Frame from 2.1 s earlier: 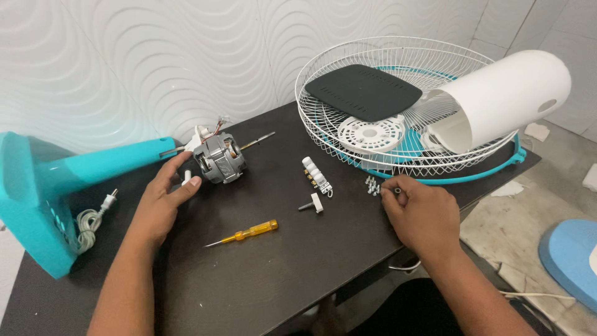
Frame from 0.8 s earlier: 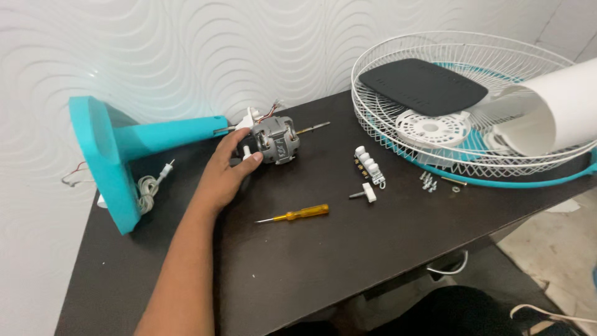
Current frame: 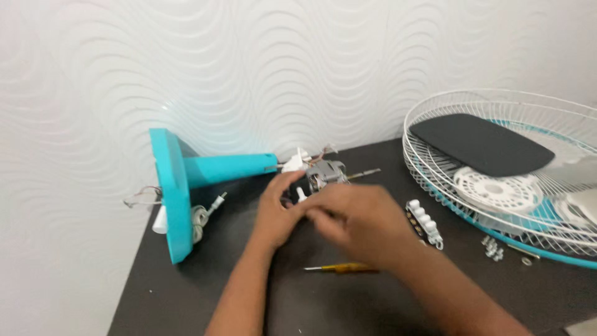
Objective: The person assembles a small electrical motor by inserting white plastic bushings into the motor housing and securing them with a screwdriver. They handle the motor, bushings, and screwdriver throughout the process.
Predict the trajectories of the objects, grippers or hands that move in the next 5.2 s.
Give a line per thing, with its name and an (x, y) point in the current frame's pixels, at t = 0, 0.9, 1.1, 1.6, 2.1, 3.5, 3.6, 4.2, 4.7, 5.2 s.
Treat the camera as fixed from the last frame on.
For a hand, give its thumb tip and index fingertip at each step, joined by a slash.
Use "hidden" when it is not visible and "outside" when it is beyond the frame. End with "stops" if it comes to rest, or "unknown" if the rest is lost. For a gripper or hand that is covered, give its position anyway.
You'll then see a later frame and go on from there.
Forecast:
grey fan motor with black gearbox and white knob: (319, 178) (312, 173) (310, 179) (308, 181) (307, 182) (314, 182) (318, 181) (329, 184) stops
left hand: (314, 201)/(300, 173) (317, 200)/(300, 167) (317, 203)/(299, 170) (319, 203)/(300, 170) (320, 204)/(300, 170) (318, 205)/(303, 170) (319, 206)/(305, 169) (325, 207)/(304, 168) (323, 208)/(301, 168) (317, 208)/(301, 171)
right hand: (313, 217)/(306, 205) (317, 183)/(316, 175) (317, 186)/(315, 177) (312, 186)/(312, 179) (310, 186)/(310, 179) (312, 187)/(318, 179) (323, 187)/(329, 181) (521, 260)/(521, 251) (514, 264)/(509, 244) (515, 265)/(510, 250)

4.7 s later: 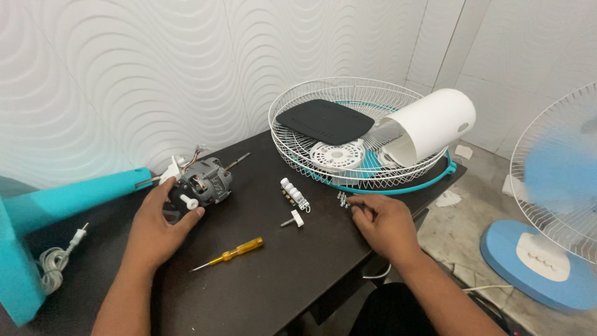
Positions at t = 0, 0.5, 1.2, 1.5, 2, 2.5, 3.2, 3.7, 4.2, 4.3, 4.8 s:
small metal screw: hidden hidden hidden hidden hidden hidden (346, 210) (353, 220) (349, 224) stops
left hand: (201, 211)/(170, 178) (195, 213)/(170, 181) (193, 211)/(167, 180) (193, 211)/(168, 179) (192, 211)/(168, 179) (192, 210)/(168, 179) (172, 218)/(163, 181) (162, 210)/(151, 183) (163, 213)/(151, 185) (164, 211)/(152, 183) (163, 213)/(158, 182)
right hand: (356, 211)/(351, 197) (356, 211)/(353, 201) (352, 212)/(352, 200) (351, 214)/(348, 202) (350, 213)/(348, 202) (351, 211)/(347, 202) (349, 213)/(350, 205) (354, 216)/(361, 214) (354, 225)/(358, 223) (354, 228)/(359, 225) (352, 230)/(356, 226)

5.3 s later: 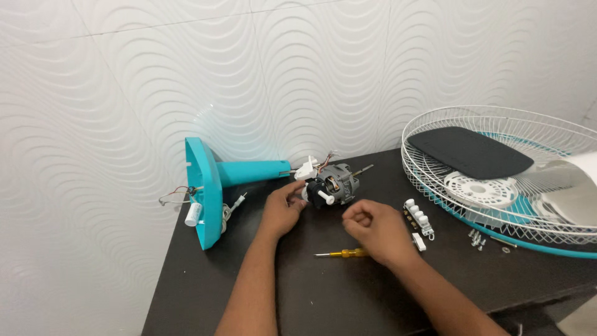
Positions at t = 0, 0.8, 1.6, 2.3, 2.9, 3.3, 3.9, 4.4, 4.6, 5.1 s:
yellow screwdriver: (349, 253) (349, 253) (349, 253) (349, 253) (349, 253) (349, 253) (349, 253) (349, 253) (349, 253) (355, 229)
left hand: (303, 204)/(302, 182) (305, 206)/(309, 194) (308, 205)/(308, 195) (310, 204)/(309, 195) (310, 207)/(307, 197) (310, 207)/(306, 198) (311, 207)/(308, 197) (307, 206)/(305, 196) (302, 203)/(304, 194) (302, 190)/(301, 178)
right hand: (347, 224)/(349, 221) (320, 209)/(321, 207) (320, 208)/(319, 206) (324, 209)/(324, 206) (322, 207)/(323, 206) (323, 202)/(328, 208) (324, 202)/(328, 204) (345, 198)/(346, 197) (378, 219)/(369, 215) (359, 239)/(367, 236)

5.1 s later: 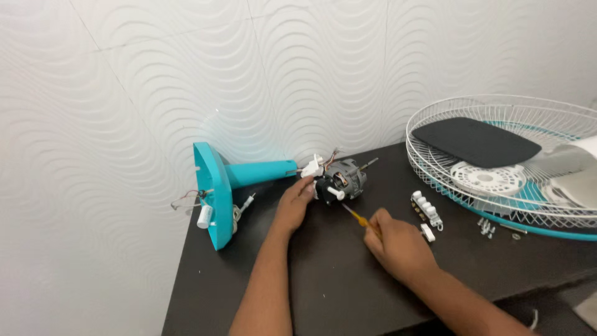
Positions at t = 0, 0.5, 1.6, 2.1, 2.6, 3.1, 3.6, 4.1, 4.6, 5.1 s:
yellow screwdriver: (364, 222) (355, 213) (362, 217) (359, 213) (360, 211) (366, 210) stops
left hand: (311, 186)/(310, 175) (325, 191)/(316, 180) (326, 194)/(315, 181) (327, 196)/(317, 179) (328, 195)/(321, 178) stops
right hand: (368, 232)/(376, 228) (360, 217)/(362, 216) (357, 219)/(365, 211) (358, 215)/(363, 214) (360, 215)/(363, 211) (363, 214)/(370, 209) (367, 214)/(372, 209) (367, 208)/(367, 207) (374, 216)/(378, 204) (365, 214)/(369, 214)

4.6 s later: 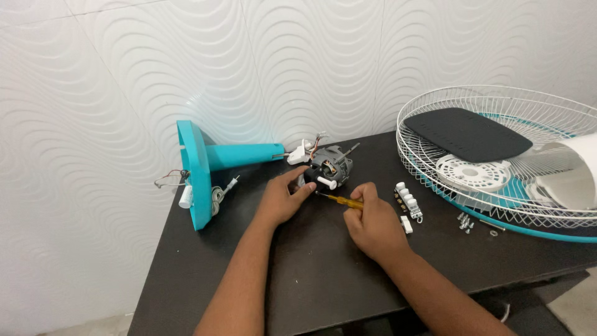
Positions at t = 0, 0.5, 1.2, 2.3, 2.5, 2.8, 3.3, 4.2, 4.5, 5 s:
yellow screwdriver: (348, 203) (345, 205) (345, 207) (324, 207) (325, 208) (326, 207) (358, 168) (343, 180) stops
left hand: (314, 189)/(306, 169) (314, 188)/(307, 168) (316, 189)/(309, 170) (313, 194)/(303, 182) (315, 193)/(305, 182) (314, 193)/(306, 182) (317, 195)/(305, 181) (318, 192)/(308, 164) stops
right hand: (354, 209)/(359, 197) (345, 207)/(350, 207) (338, 208)/(349, 197) (325, 217)/(331, 214) (325, 208)/(328, 210) (328, 207)/(323, 216) (351, 170)/(351, 158) (337, 181)/(342, 175) stops

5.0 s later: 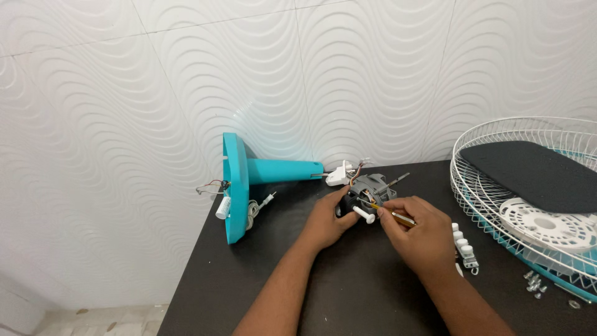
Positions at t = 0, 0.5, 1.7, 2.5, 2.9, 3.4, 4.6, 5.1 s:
right hand: (381, 211)/(388, 205) (383, 213)/(386, 205) (386, 211)/(394, 206) (385, 206)/(392, 211) (384, 214)/(391, 211) (380, 216)/(386, 207) (385, 225)/(383, 210) (384, 225)/(383, 212)

